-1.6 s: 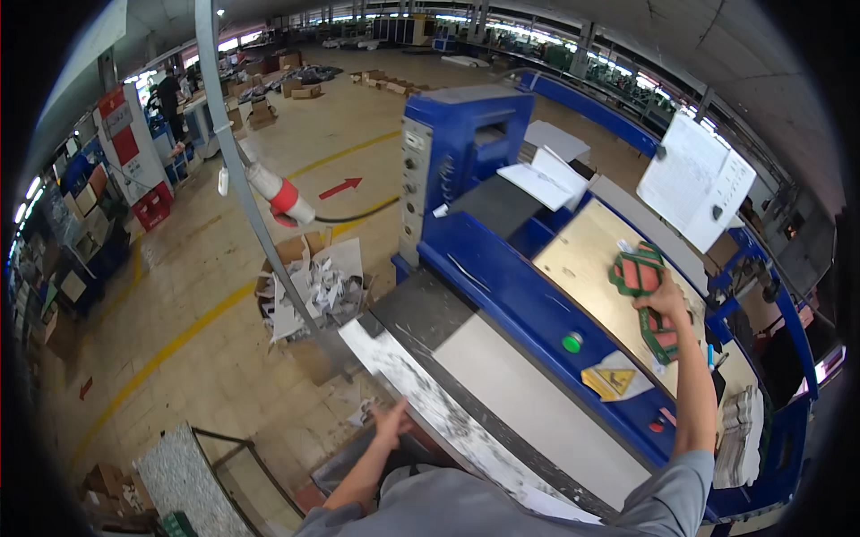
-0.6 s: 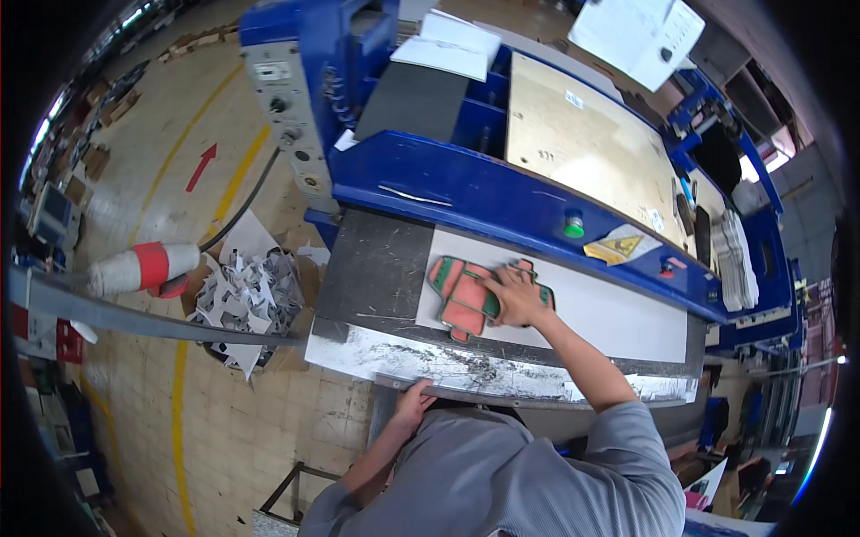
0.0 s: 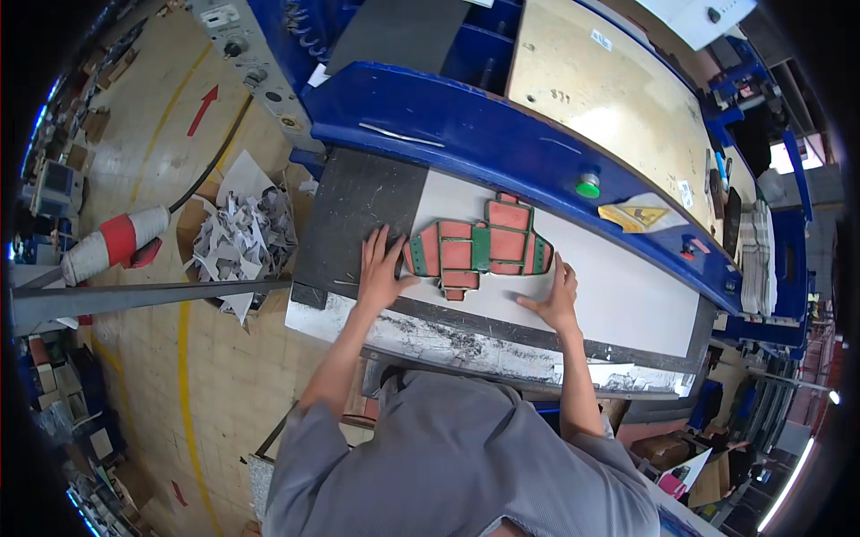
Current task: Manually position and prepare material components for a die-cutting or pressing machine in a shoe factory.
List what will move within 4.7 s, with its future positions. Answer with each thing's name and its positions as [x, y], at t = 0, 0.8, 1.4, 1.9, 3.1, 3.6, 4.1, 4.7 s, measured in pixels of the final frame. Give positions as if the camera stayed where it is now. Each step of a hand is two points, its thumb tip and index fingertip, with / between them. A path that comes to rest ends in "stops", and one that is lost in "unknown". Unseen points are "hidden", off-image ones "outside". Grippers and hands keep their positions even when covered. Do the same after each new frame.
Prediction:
green and red cutting die: [480, 247] [486, 262] [485, 260] [485, 259] [491, 200] stops
sliding press table with handle bar: [490, 329] [490, 329] [490, 329] [490, 329] [519, 264] [532, 233] [537, 228] [525, 247]
left hand: [414, 285]/[404, 244] [420, 276]/[408, 241] [421, 275]/[408, 241] [422, 275]/[409, 242] [437, 270]/[431, 269] [461, 239]/[452, 247] [467, 236]/[459, 235] [450, 274]/[445, 273]
right hand: [518, 298]/[552, 257] [519, 307]/[549, 276] [520, 302]/[549, 275] [521, 303]/[549, 275] [567, 213]/[568, 216] [521, 281]/[532, 270] [523, 271]/[536, 262] [512, 311]/[525, 297]

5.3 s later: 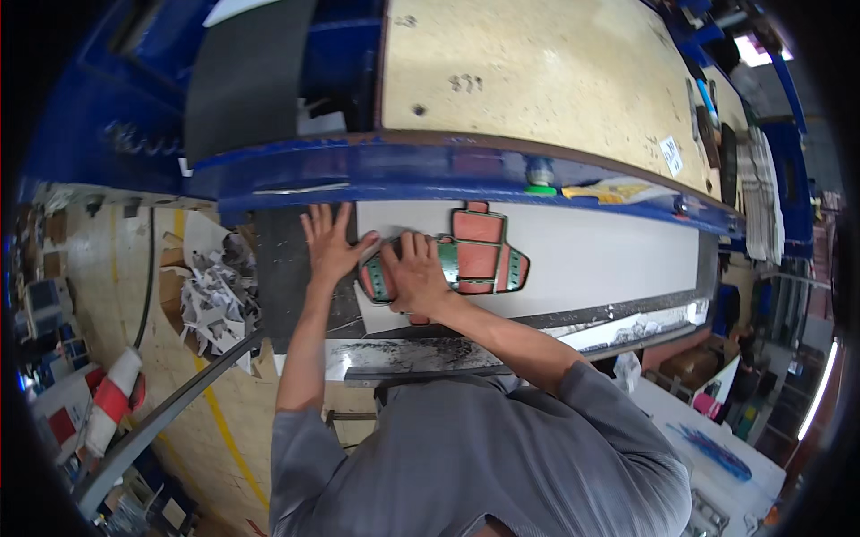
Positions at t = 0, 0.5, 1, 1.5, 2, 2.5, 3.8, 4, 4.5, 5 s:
green and red cutting die: [446, 264] [587, 328] [592, 276] [606, 326] [588, 288] [584, 276] [587, 258] [589, 258] [597, 252] [607, 244]
sliding press table with handle bar: [490, 326] [490, 326] [490, 326] [490, 326] [490, 326] [490, 326] [490, 326] [490, 326] [490, 326] [532, 273]
grey die-cut cardboard piece: hidden [558, 337] [612, 305] [639, 286] [447, 327] [452, 325] [480, 308] stops
left hand: [368, 235]/[341, 198] [370, 245]/[344, 204] [483, 288]/[478, 268] [541, 272]/[529, 270] [414, 315]/[414, 319] [450, 331]/[431, 314] [498, 256]/[489, 241] stops
right hand: [396, 300]/[387, 241] [580, 342]/[625, 300] [657, 267]/[620, 270] [636, 304]/[621, 292] [634, 264]/[601, 273] [605, 298]/[621, 281] [587, 263]/[610, 227] [588, 265]/[610, 229] [589, 269]/[612, 231] [667, 239]/[667, 234]

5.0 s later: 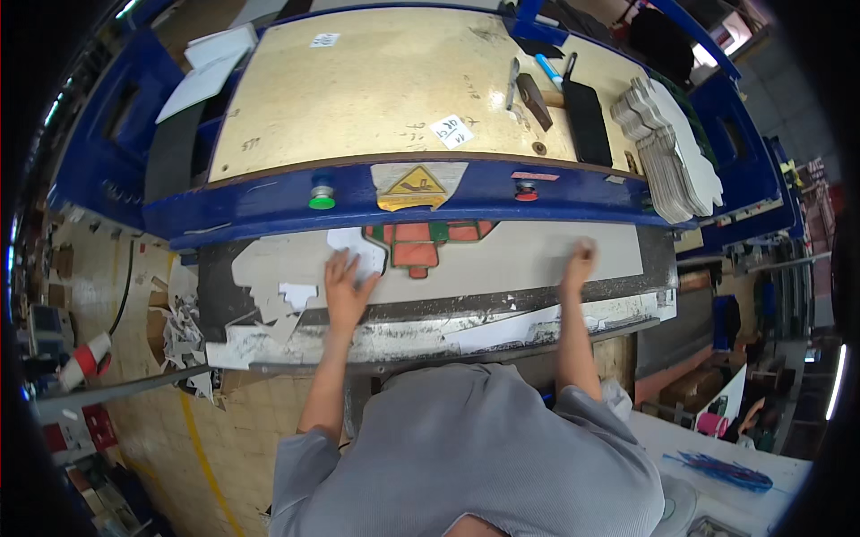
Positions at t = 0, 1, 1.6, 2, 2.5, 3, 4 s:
green and red cutting die: [433, 236] [433, 236] [433, 236] [433, 236] [417, 280] [568, 306] [547, 298]
sliding press table with handle bar: [443, 306] [443, 251] [437, 261] [455, 370] stops
left hand: [374, 281]/[360, 266] [405, 296]/[398, 301] [405, 316]/[399, 318] [362, 299]/[360, 309] [375, 258]/[364, 232] [405, 282]/[397, 250] [490, 331]/[483, 288]
right hand: [582, 242]/[588, 239] [489, 306]/[498, 294] [489, 322]/[499, 310] [471, 346]/[477, 333] [401, 312]/[401, 261] [598, 314]/[616, 293] [584, 319]/[594, 292]

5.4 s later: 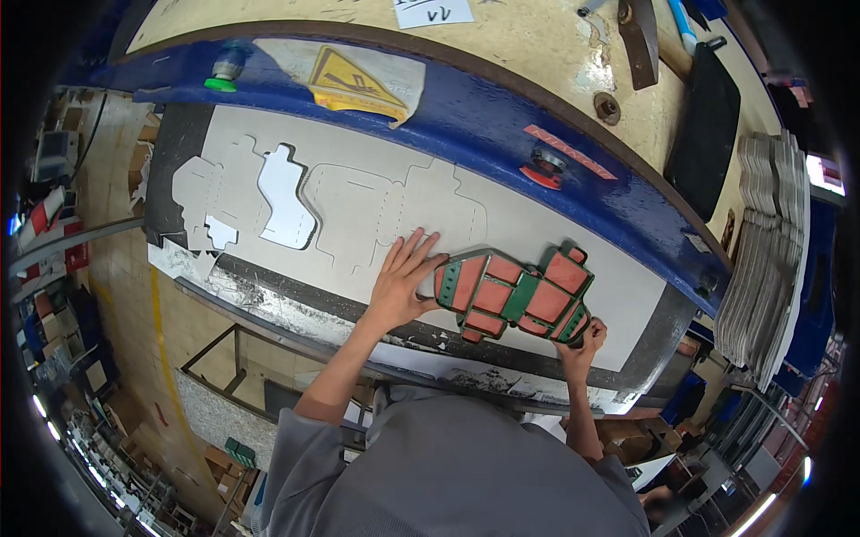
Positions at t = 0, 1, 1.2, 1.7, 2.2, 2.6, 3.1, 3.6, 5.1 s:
green and red cutting die: [519, 295] [517, 274] [505, 256] [505, 256] hidden hidden hidden [485, 299] [544, 305]
sliding press table with handle bar: [383, 322] [383, 322] [425, 291] [443, 249] [444, 252] [450, 238] [448, 235] [419, 306] [419, 306]
left hand: [442, 301]/[445, 258] [437, 302]/[437, 250] [422, 329]/[407, 290] [432, 348]/[422, 348] [428, 356]/[426, 344] [426, 346]/[424, 333] [418, 351]/[420, 343] [389, 301]/[380, 284] [509, 367]/[512, 338]
right hand: [552, 338]/[580, 316] [551, 333]/[593, 307] [566, 338]/[608, 324] [693, 387]/[690, 367] [523, 375]/[535, 367] [506, 365]/[523, 358] [501, 374]/[517, 368] [424, 350]/[447, 322] [601, 347]/[598, 335]

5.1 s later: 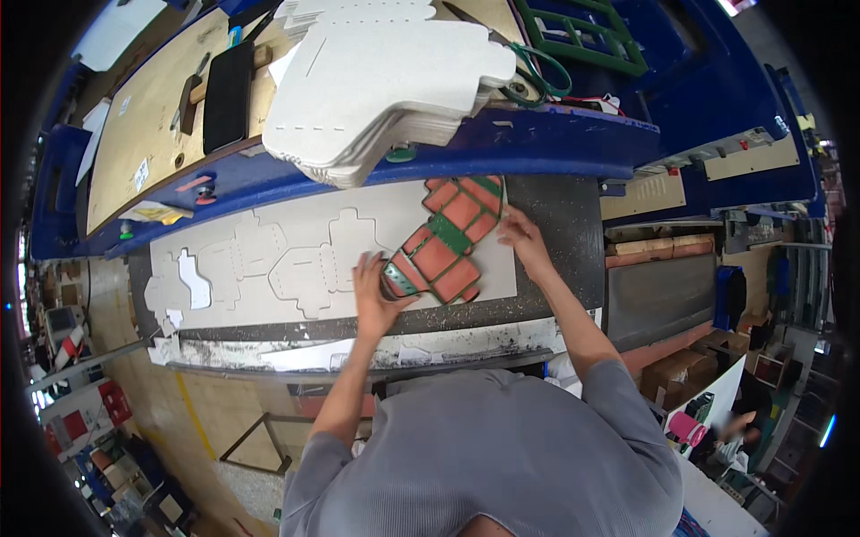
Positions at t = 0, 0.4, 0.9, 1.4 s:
green and red cutting die: [447, 236] [463, 226] [465, 220] [461, 219]
left hand: [414, 296]/[388, 257] [425, 299]/[403, 270] stops
right hand: [505, 226]/[501, 222] [485, 273]/[493, 254] [486, 271]/[493, 252] [482, 222]/[503, 210]

